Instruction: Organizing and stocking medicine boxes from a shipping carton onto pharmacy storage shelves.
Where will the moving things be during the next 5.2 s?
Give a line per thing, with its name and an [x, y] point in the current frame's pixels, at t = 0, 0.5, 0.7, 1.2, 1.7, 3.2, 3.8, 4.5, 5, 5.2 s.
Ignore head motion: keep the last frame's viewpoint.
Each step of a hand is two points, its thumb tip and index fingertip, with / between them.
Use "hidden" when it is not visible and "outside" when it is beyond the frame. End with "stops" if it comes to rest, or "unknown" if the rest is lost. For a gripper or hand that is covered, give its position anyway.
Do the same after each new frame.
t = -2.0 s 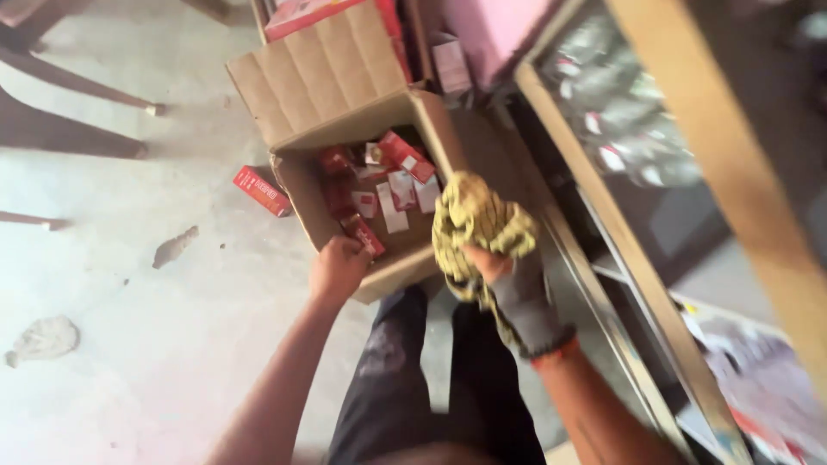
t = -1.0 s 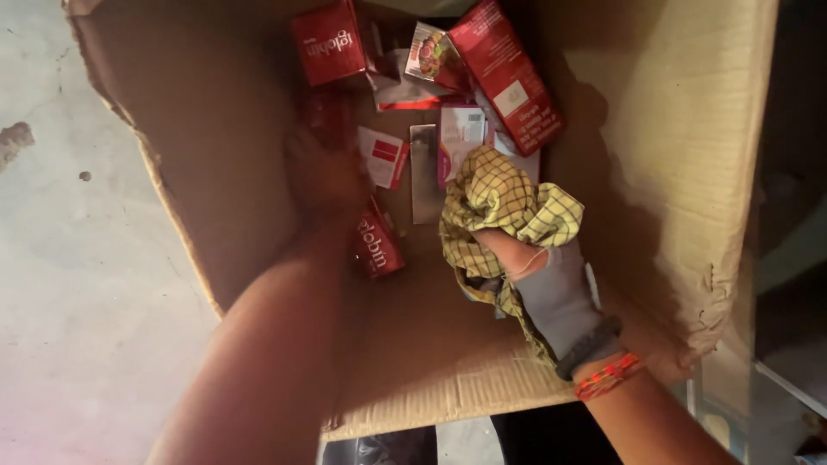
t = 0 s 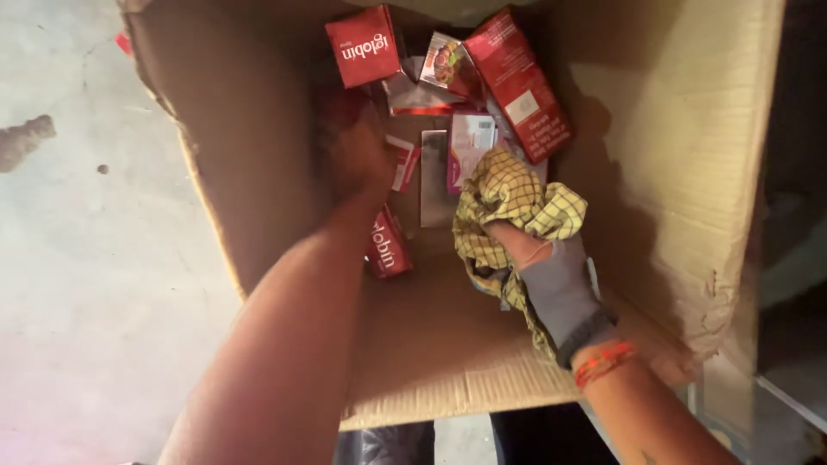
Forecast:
yellow checked cloth: [513, 217] [570, 285] [620, 324] hidden hidden hidden hidden hidden hidden hidden
red Iglobin syrup box: [346, 119] [476, 298] outside hidden hidden hidden hidden hidden hidden hidden
left hand: [389, 135]/[370, 112] [446, 309]/[404, 236] outside/[416, 310] unknown
right hand: [487, 229]/[494, 204] [526, 287]/[529, 244] [538, 365]/[540, 298] unknown

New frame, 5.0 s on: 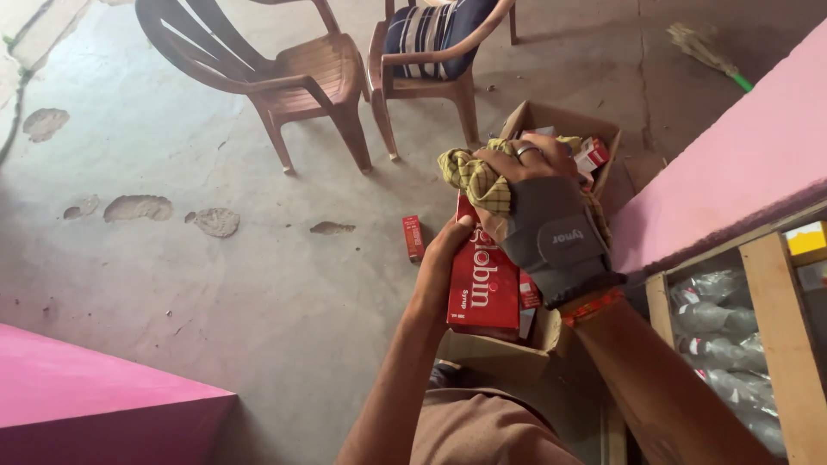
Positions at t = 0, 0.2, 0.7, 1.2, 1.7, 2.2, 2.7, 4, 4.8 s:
yellow checked cloth: [481, 181] [468, 205] [516, 186] [569, 180] [588, 199] [634, 250] [678, 309] outside hidden
red Iglobin syrup box: [485, 261] [479, 265] [512, 259] [512, 237] [527, 226] [554, 272] [614, 299] outside hidden
left hand: [466, 219]/[480, 221] [448, 213]/[482, 211] [496, 212]/[512, 201] [500, 205]/[514, 211] [521, 204]/[538, 200] [575, 237]/[575, 240] [621, 256]/[628, 268] outside unknown
right hand: [479, 212]/[481, 154] [473, 239]/[467, 173] [512, 220]/[516, 164] [537, 197]/[553, 176] [557, 206]/[582, 178] [610, 235]/[603, 225] [658, 293]/[667, 282] outside unknown

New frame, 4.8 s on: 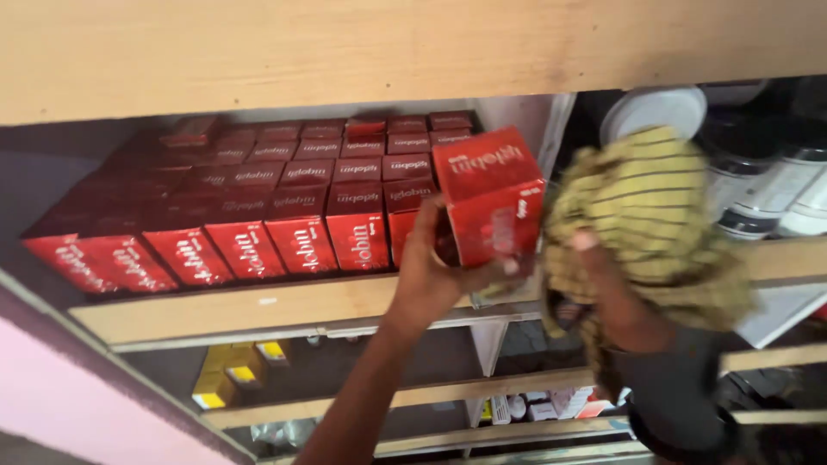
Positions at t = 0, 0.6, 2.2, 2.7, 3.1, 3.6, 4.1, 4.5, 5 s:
yellow checked cloth: [640, 232] [518, 227] [457, 266] [442, 265] [450, 271] [484, 358] outside outside outside
red Iglobin syrup box: [491, 200] [504, 163] [469, 197] hidden hidden hidden hidden hidden hidden
left hand: [511, 272]/[471, 198] [482, 205]/[480, 98] [451, 177]/[452, 165] unknown
right hand: [587, 243]/[607, 200] [504, 245]/[533, 200] [442, 282]/[445, 244] [430, 277]/[438, 234] [452, 282]/[455, 246] [481, 381]/[474, 360] outside outside outside

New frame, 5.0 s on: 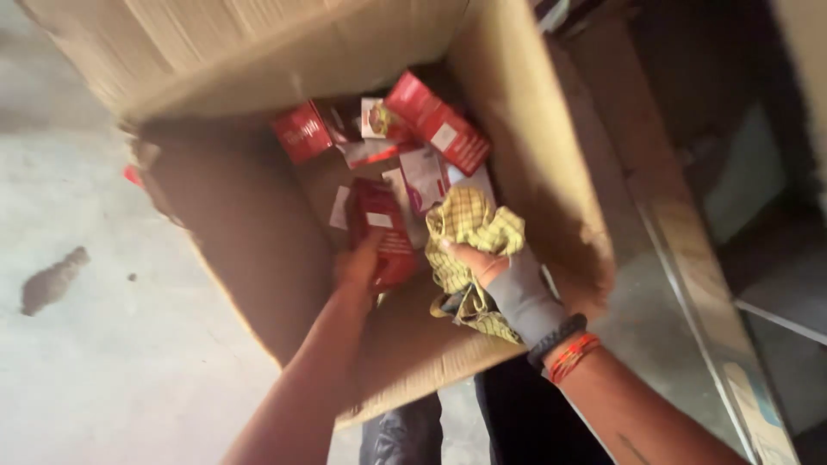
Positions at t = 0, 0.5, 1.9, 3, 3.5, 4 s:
yellow checked cloth: [472, 243] outside hidden hidden hidden hidden
red Iglobin syrup box: [381, 232] [509, 382] hidden hidden hidden hidden
left hand: [377, 226]/[375, 240] outside unknown
right hand: [447, 242]/[456, 223] outside unknown

